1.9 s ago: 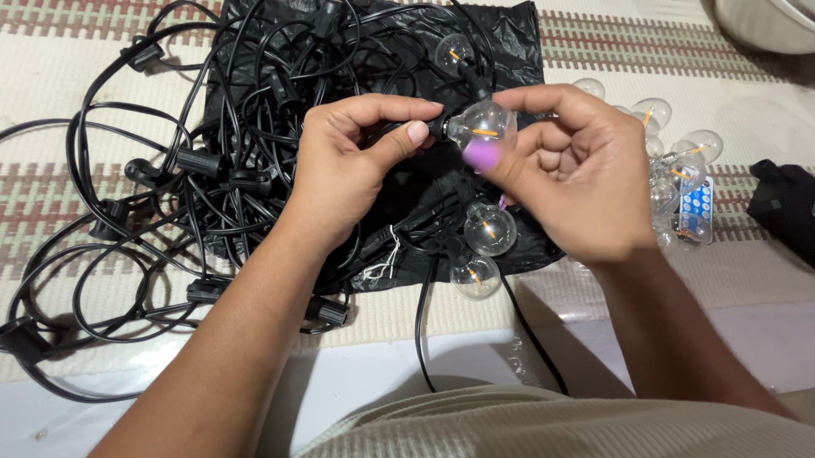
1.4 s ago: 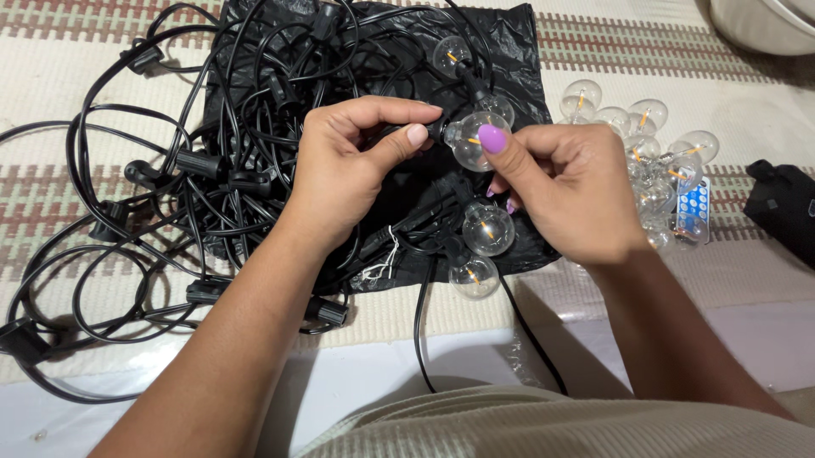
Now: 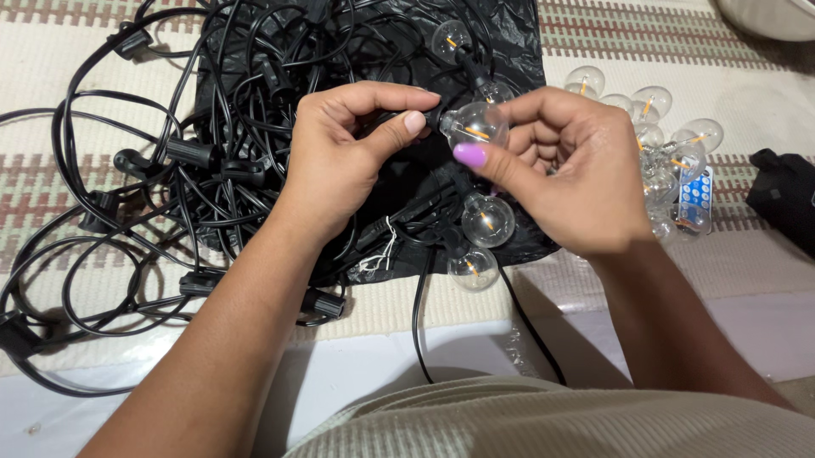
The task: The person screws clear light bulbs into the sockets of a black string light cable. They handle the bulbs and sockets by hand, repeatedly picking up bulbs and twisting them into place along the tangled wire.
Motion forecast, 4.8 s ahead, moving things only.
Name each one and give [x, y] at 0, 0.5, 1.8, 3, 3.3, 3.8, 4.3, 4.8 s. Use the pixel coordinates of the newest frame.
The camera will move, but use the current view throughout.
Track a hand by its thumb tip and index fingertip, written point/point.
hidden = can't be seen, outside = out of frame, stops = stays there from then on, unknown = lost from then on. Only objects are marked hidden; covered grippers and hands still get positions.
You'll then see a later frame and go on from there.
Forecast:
black string light cable: [242, 165] [243, 164] [315, 186] [283, 185] [282, 185] [288, 182] stops
clear globe light bulb: [478, 130] [481, 128] [461, 166] [431, 180] [440, 172] [458, 149] [462, 156] [462, 157]
left hand: [422, 120]/[430, 98] [426, 121]/[431, 98] [407, 55]/[395, 87] [406, 110]/[413, 99] [406, 101]/[417, 88] [406, 81]/[416, 71] [411, 88]/[417, 82] [414, 90]/[417, 87]
right hand: [473, 151]/[484, 129] [477, 135]/[501, 88] [458, 202]/[478, 139] [440, 211]/[465, 145] [438, 213]/[479, 123] [455, 201]/[524, 92] [452, 199]/[499, 131] [447, 192]/[485, 135]

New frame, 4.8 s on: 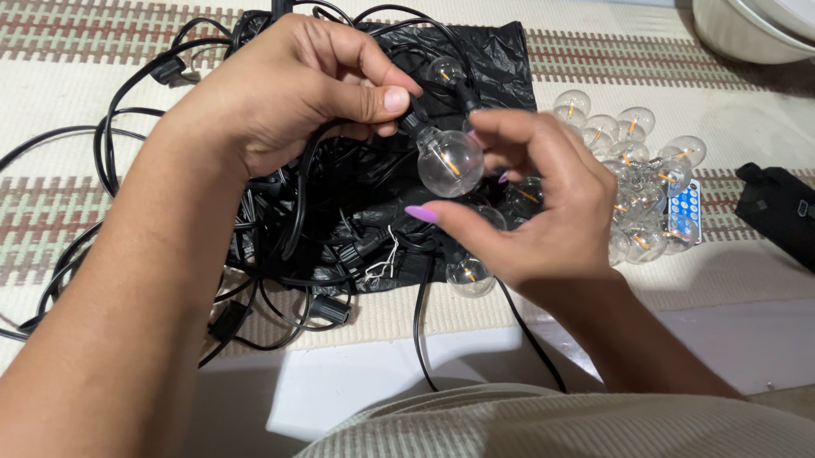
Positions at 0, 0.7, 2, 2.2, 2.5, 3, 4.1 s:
black string light cable: [283, 193] [282, 192] [302, 191] [297, 185] [292, 194] [287, 195] [309, 188]
clear globe light bulb: [451, 163] [460, 150] [504, 150] [496, 174] [496, 174] [496, 174] hidden
clear globe light bulb: hidden hidden hidden [570, 150] [569, 141] [567, 152] [456, 209]
left hand: [401, 98]/[404, 96] [409, 90]/[408, 90] [424, 90]/[430, 80] [398, 68]/[400, 65] [362, 102]/[373, 97] [326, 96]/[342, 94] [307, 125]/[330, 116]
right hand: [434, 197]/[470, 141] [438, 185]/[471, 164] [510, 148]/[512, 162] [535, 151]/[552, 147] [568, 156]/[566, 112] [557, 169]/[563, 138] [420, 225]/[428, 208]

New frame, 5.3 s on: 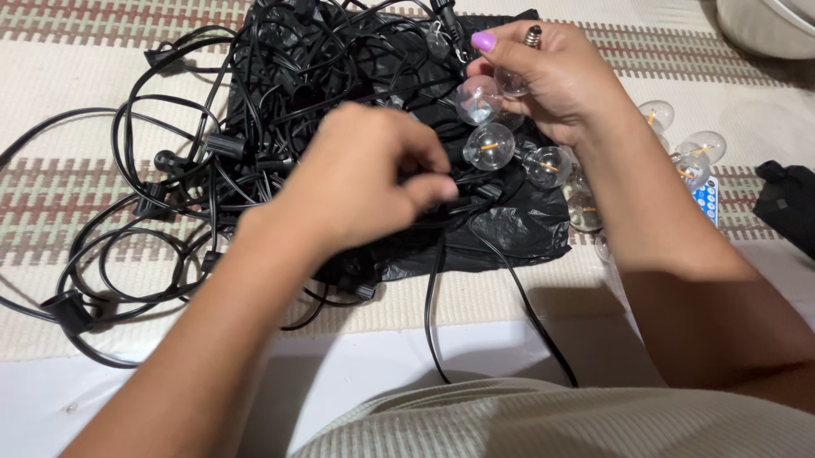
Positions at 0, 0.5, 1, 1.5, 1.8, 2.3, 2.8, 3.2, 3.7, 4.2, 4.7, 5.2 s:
black string light cable: [261, 153] [257, 151] [259, 151] [261, 153] [253, 154] [248, 152] [251, 153] [243, 148] [242, 148] [243, 147] [246, 149] [248, 141]
clear globe light bulb: [516, 74] [586, 81] [519, 178] [534, 185] [539, 181] [614, 108] [587, 79] [562, 122] [517, 143] [539, 139] [531, 129] [529, 131]
left hand: [441, 190]/[435, 166] [416, 135]/[413, 126] [404, 140]/[412, 125] [446, 164]/[440, 153] [374, 147]/[381, 147] [379, 143]/[389, 130] [456, 118]/[452, 77] [426, 83]/[434, 98] [420, 81]/[436, 78] [418, 89]/[437, 102] [411, 100]/[442, 98] [414, 102]/[442, 96]
right hand: [484, 38]/[482, 50] [531, 74]/[535, 63] [498, 212]/[490, 161] [488, 209]/[478, 173] [531, 173]/[523, 149] [566, 85]/[558, 79] [549, 95]/[555, 37] [565, 137]/[565, 87] [525, 145]/[513, 106] [547, 158]/[533, 94] [575, 118]/[536, 99] [548, 162]/[532, 95]

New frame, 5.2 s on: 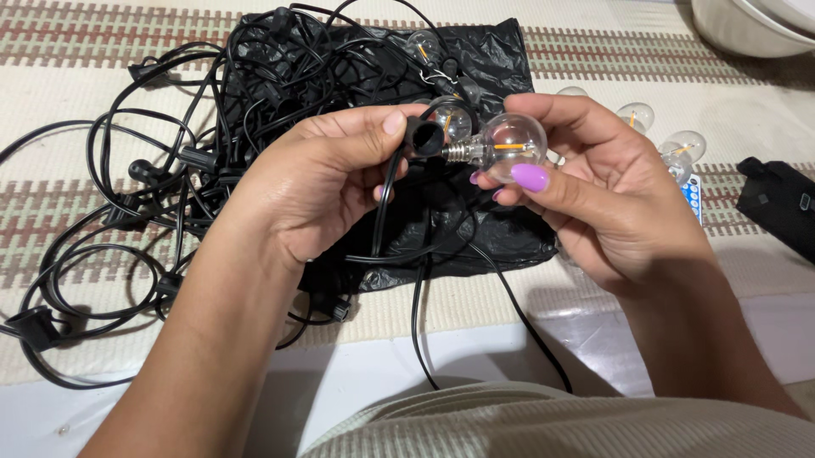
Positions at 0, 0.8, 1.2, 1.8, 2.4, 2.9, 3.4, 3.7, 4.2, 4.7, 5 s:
black string light cable: [236, 163] [233, 163] [232, 166] [231, 168] [229, 168] [227, 167] [201, 159] [199, 165] [184, 167] [189, 166] [192, 166]
clear globe light bulb: [511, 148] [514, 163] [498, 169] [496, 161] [496, 163] [512, 156] [466, 197] [459, 201] [444, 198] [444, 195] [438, 198]
left hand: [398, 121]/[426, 114] [405, 123]/[428, 110] [404, 124]/[429, 114] [405, 116]/[431, 110] [416, 111]/[430, 104] [413, 94]/[429, 93] [389, 119]/[402, 118] [399, 133]/[408, 124] [386, 132]/[386, 123] [370, 117]/[379, 125] [372, 118]/[381, 124]
right hand: [530, 177]/[512, 112] [564, 137]/[501, 148] [527, 179]/[509, 140] [495, 191]/[520, 122] [481, 194]/[522, 135] [493, 187]/[533, 119] [455, 219]/[496, 156] [474, 196]/[482, 166] [446, 244]/[459, 169] [465, 200]/[456, 169] [481, 184]/[439, 209]

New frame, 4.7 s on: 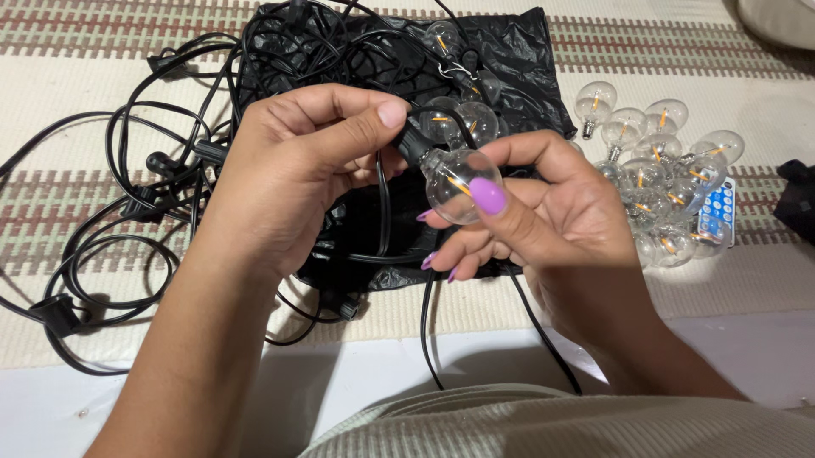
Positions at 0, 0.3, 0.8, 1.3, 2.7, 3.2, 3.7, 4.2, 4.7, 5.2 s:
clear globe light bulb: [462, 186] [456, 190] [462, 178] [468, 181] [469, 201] [468, 207] [471, 205] [476, 194] [477, 193] [466, 201]
left hand: [390, 106]/[399, 115] [392, 107]/[401, 113] [387, 104]/[397, 108] [388, 106]/[398, 107] [402, 131]/[409, 121] [405, 134]/[415, 124] [405, 134]/[412, 123] [412, 122]/[413, 123] [405, 113]/[410, 117] [405, 115]/[407, 119]
right hand: [484, 191]/[475, 161] [501, 175]/[457, 201] [503, 167]/[479, 141] [481, 202]/[480, 146] [473, 242]/[485, 175] [519, 196]/[475, 176] [498, 219]/[473, 175] [461, 237]/[481, 164] [466, 227]/[457, 195] [478, 209]/[475, 161]

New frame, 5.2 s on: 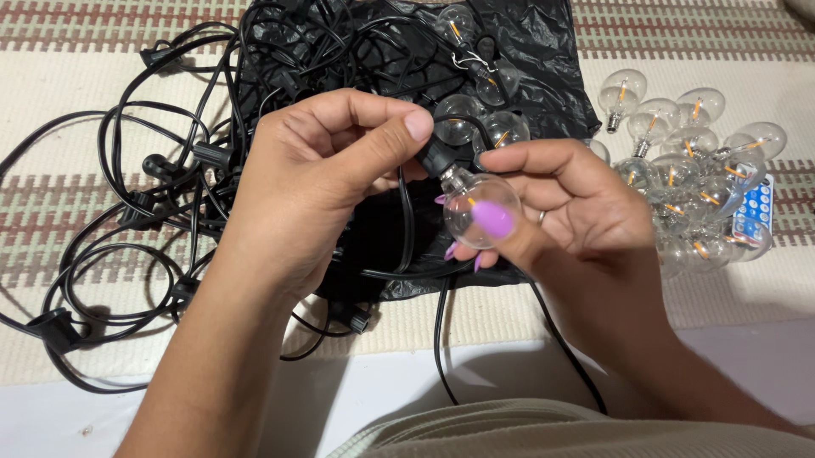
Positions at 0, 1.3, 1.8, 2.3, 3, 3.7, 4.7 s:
clear globe light bulb: [481, 209] [480, 196] [473, 199] [479, 177] [479, 184] [467, 186] [473, 186]
left hand: [419, 121]/[420, 125] [418, 122]/[420, 115] [419, 126]/[418, 116] [427, 146]/[420, 113] [407, 122]/[410, 112] [410, 128]/[413, 116] [418, 134]/[421, 116]
right hand: [494, 217]/[491, 166] [515, 193]/[469, 189] [518, 183]/[476, 187] [511, 190]/[496, 160] [478, 227]/[507, 152] [500, 189]/[485, 164] [510, 181]/[470, 184]

